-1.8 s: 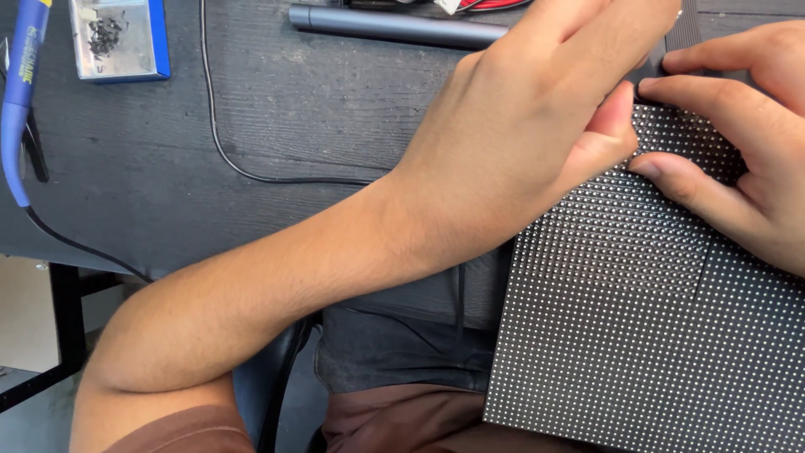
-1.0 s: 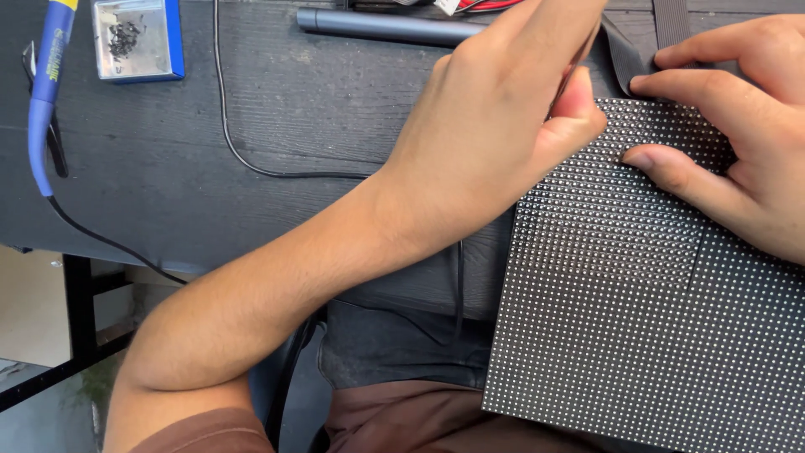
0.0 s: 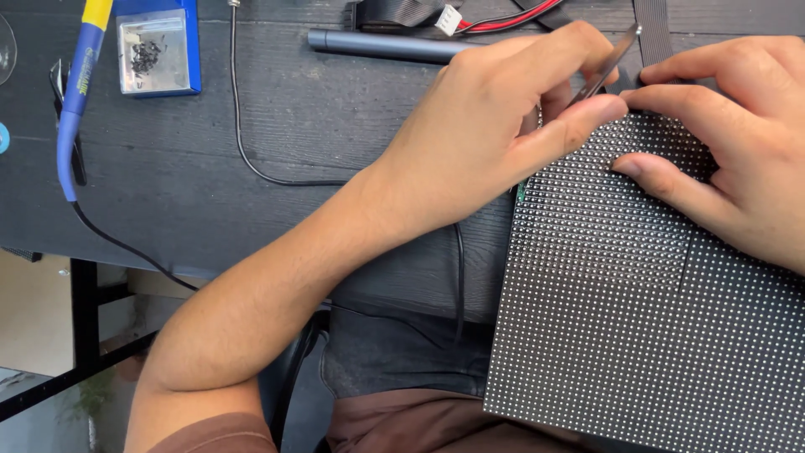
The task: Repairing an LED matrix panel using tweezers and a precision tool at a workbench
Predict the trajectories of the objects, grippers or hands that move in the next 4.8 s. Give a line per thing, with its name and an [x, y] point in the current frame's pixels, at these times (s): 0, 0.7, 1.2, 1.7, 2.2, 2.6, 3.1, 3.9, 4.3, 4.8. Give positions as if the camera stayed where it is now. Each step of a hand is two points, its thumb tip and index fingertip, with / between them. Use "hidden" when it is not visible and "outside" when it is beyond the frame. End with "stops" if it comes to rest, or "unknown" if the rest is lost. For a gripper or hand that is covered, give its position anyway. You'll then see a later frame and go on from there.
curved metal tweezers: [591, 86] [616, 104] [627, 113] [655, 73] [561, 95] [552, 91] [549, 86] [503, 85] stops
left hand: [617, 110]/[601, 82] [629, 134]/[636, 96] [633, 138]/[635, 113] [629, 124]/[623, 103] [573, 97]/[573, 64] [561, 99]/[556, 71] [618, 44]/[558, 18] [506, 124]/[510, 77] [515, 119]/[510, 81] [517, 126]/[506, 87]

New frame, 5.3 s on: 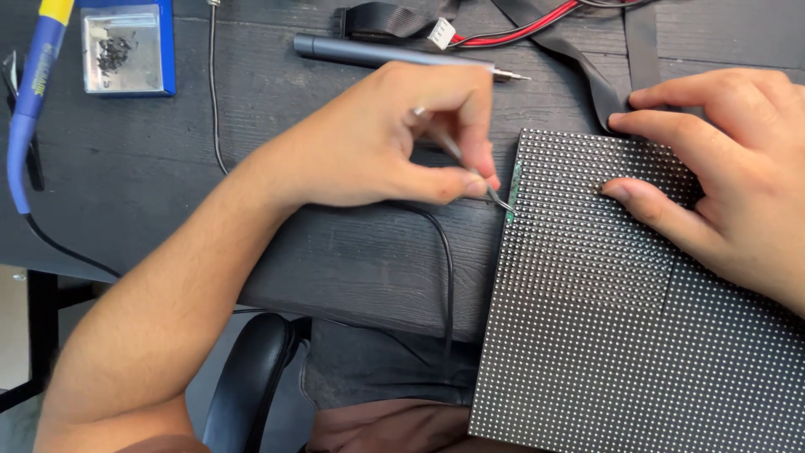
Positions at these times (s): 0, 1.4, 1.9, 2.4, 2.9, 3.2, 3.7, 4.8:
curved metal tweezers: [460, 159] [524, 115] [541, 96] [580, 149] [589, 158] [617, 149] hidden [555, 120]
left hand: [489, 187]/[471, 167] [551, 160]/[538, 50] [541, 140]/outside [549, 193]/[668, 70] [556, 190]/[671, 99] [560, 178]/[671, 110] [547, 159]/[649, 73] [580, 155]/[627, 21]

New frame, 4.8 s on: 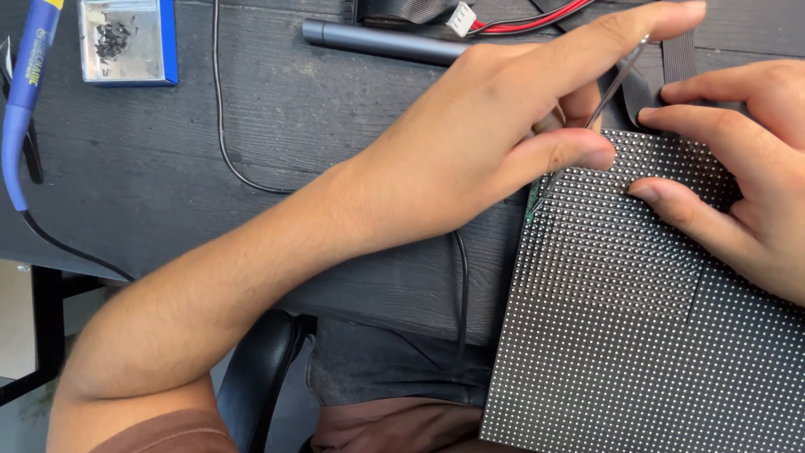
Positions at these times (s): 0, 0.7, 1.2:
curved metal tweezers: [591, 121] [580, 119] [568, 124]
left hand: [616, 159]/[683, 11] [609, 166]/[640, 66] [608, 172]/[586, 93]

